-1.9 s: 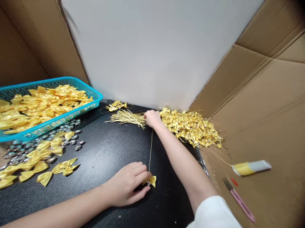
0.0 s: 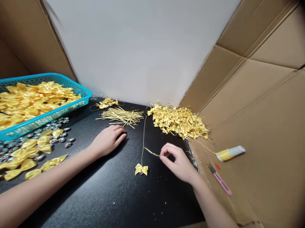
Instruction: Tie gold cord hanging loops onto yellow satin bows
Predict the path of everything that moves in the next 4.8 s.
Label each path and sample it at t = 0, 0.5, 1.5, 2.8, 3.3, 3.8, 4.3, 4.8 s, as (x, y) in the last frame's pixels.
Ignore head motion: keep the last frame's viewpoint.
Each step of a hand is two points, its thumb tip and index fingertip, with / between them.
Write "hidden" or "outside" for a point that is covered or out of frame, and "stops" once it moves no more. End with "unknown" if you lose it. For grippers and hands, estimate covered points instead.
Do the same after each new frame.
short gold cord: (152, 153) (162, 155) hidden (192, 167) (190, 167) (191, 167) (191, 168) (181, 164)
pink thread snips: (220, 181) (220, 181) (217, 170) hidden (198, 170) (199, 170) (198, 170) (203, 174)
left hand: (127, 135)/(126, 135) (116, 115)/(117, 120) (187, 162)/(184, 173) (194, 165)/(191, 174) (194, 165)/(191, 175) (194, 165)/(192, 174) (194, 164)/(191, 174) (184, 147)/(186, 151)
right hand: (162, 156)/(162, 160) (175, 160)/(177, 165) (213, 169)/(213, 169) unknown

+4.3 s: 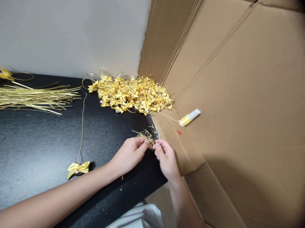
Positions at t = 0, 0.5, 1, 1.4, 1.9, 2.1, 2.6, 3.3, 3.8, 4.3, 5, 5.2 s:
short gold cord: (150, 145) (134, 146) (132, 147) (141, 146) (142, 145) (142, 146) (142, 146) (142, 147) (142, 146) (124, 150) (70, 137) (70, 144)
pink thread snips: (155, 146) (159, 149) (150, 158) (153, 153) (155, 153) (155, 154) (152, 150) (151, 150) (153, 149) (172, 136) (173, 144) (173, 144)
left hand: (152, 142)/(150, 152) (139, 125)/(140, 130) (129, 121)/(128, 130) (142, 151)/(139, 144) (151, 147)/(143, 146) (151, 147)/(135, 149) (148, 149)/(131, 147) (147, 150)/(133, 147) (147, 148)/(132, 146) (128, 124)/(134, 129) (62, 138)/(77, 139) (33, 137)/(60, 122)
right hand: (156, 143)/(152, 144) (160, 142)/(156, 144) (159, 146)/(149, 147) (162, 145)/(153, 143) (164, 146)/(156, 143) (164, 146)/(156, 143) (154, 149)/(149, 148) (153, 149)/(148, 149) (155, 147)/(152, 147) (168, 134)/(169, 133) (73, 133)/(68, 136) (83, 137)/(76, 139)

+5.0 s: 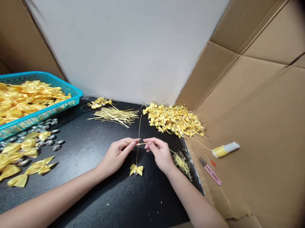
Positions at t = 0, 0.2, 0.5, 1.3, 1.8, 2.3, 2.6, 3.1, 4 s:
short gold cord: (142, 144) (140, 148) (140, 154) (138, 145) (141, 149) (138, 157) (141, 156) (137, 156) (134, 160)
left hand: (138, 143)/(142, 146) (128, 139)/(135, 132) (136, 157)/(136, 160) (134, 145)/(131, 152) (140, 150)/(138, 146) (141, 152)/(135, 151) (140, 152)/(136, 152) (140, 151)/(134, 152) (138, 154)/(132, 153)
right hand: (147, 142)/(142, 143) (148, 145)/(142, 145) (145, 153)/(138, 152) (143, 152)/(141, 154) (141, 154)/(145, 154) (139, 157)/(145, 153) (143, 155)/(148, 153) (141, 156)/(148, 154) (137, 160)/(142, 154)

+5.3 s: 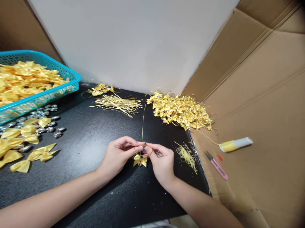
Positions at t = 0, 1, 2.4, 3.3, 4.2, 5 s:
yellow satin bow with silver bell: (140, 161) (140, 161) (141, 153) (142, 149) (143, 149) (141, 145)
short gold cord: (142, 153) (141, 154) (142, 159) (144, 154) (142, 150) (139, 146)
left hand: (144, 148)/(137, 148) (144, 148)/(138, 148) (140, 155)/(137, 157) (145, 154)/(140, 153) (143, 151)/(141, 156) (142, 145)/(139, 149)
right hand: (145, 147)/(143, 144) (147, 149)/(143, 155) (145, 155)/(145, 161) (147, 150)/(145, 157) (145, 150)/(142, 148) (148, 149)/(149, 159)

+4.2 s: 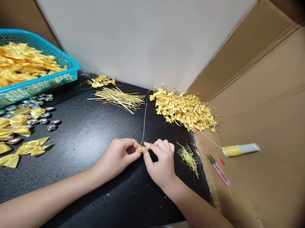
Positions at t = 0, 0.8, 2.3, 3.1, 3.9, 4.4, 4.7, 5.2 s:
yellow satin bow with silver bell: (144, 149) (142, 145) (132, 127) (138, 121) (147, 139) (141, 150) (146, 157) (149, 161)
short gold cord: (142, 149) (140, 145) (128, 127) (137, 125) (141, 137) (136, 144) (138, 153) (141, 156)
needle with yellow thread: (144, 124) (142, 126) (172, 131) (157, 136) (169, 140) (168, 139) (168, 139) (149, 144)
left hand: (144, 151)/(141, 156) (143, 144)/(139, 149) (135, 125)/(128, 127) (137, 121)/(131, 125) (149, 138)/(144, 140) (146, 148)/(140, 151) (148, 155)/(143, 157) (151, 159)/(145, 161)
right hand: (146, 150)/(143, 147) (150, 150)/(150, 161) (213, 135)/(211, 134) (155, 137)/(156, 128) (145, 152)/(144, 159) (141, 154)/(141, 159) (141, 151)/(143, 157) (152, 138)/(151, 144)

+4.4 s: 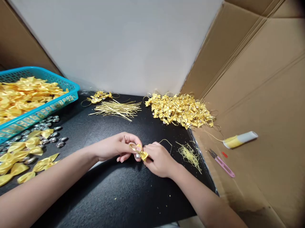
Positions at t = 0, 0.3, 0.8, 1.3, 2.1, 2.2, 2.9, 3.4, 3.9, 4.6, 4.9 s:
yellow satin bow with silver bell: (141, 153) (144, 158) (147, 161) (144, 151) (139, 177) (138, 177) (140, 139) (141, 140) stops
short gold cord: (135, 148) (137, 156) (140, 158) (140, 151) (137, 177) (136, 177) (138, 137) (137, 139) stops
needle with yellow thread: (165, 140) (165, 140) (149, 146) (151, 135) (167, 152) (167, 152) (143, 148) stops
left hand: (144, 150)/(139, 154) (146, 156)/(143, 159) (149, 160)/(144, 163) (148, 152)/(143, 155) (142, 177)/(138, 179) (141, 177)/(138, 178) (142, 138)/(139, 142) (142, 139)/(137, 145) stops
right hand: (142, 158)/(142, 162) (142, 155)/(144, 160) (150, 141)/(150, 147) (156, 135)/(152, 146) (212, 117)/(211, 120) (214, 115)/(212, 120) (146, 151)/(145, 154) (147, 150)/(147, 153) stops

